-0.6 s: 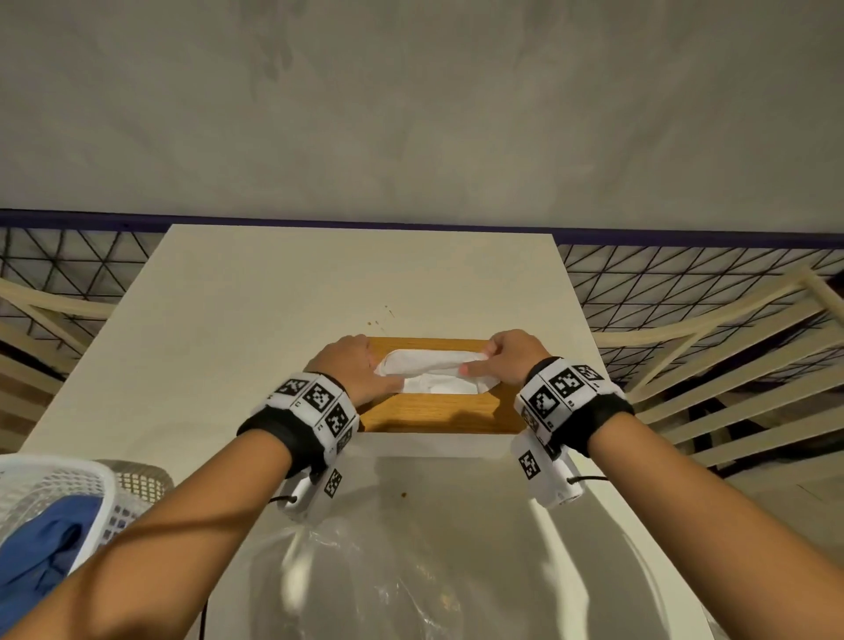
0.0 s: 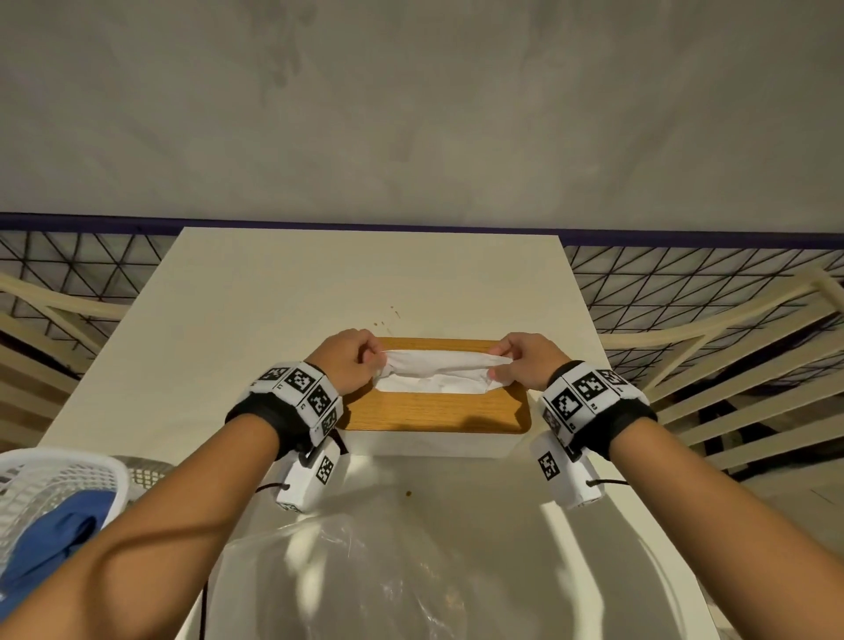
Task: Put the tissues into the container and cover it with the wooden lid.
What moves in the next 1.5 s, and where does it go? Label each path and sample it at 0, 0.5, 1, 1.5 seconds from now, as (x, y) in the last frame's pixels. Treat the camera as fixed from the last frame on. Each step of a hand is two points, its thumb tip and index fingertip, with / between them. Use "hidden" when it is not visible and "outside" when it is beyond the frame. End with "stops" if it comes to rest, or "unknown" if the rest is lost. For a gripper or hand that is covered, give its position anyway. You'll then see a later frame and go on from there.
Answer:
white tissue box with wooden lid: (434, 399) (434, 399) (434, 399) (371, 378)
white tissue: (439, 369) (438, 370) (436, 369) (375, 346)
left hand: (382, 352)/(382, 352) (368, 355)/(375, 359) (369, 388)/(340, 352) (305, 406)/(285, 365)
right hand: (490, 371)/(487, 358) (498, 374)/(501, 362) (534, 394)/(528, 384) (452, 380)/(443, 371)

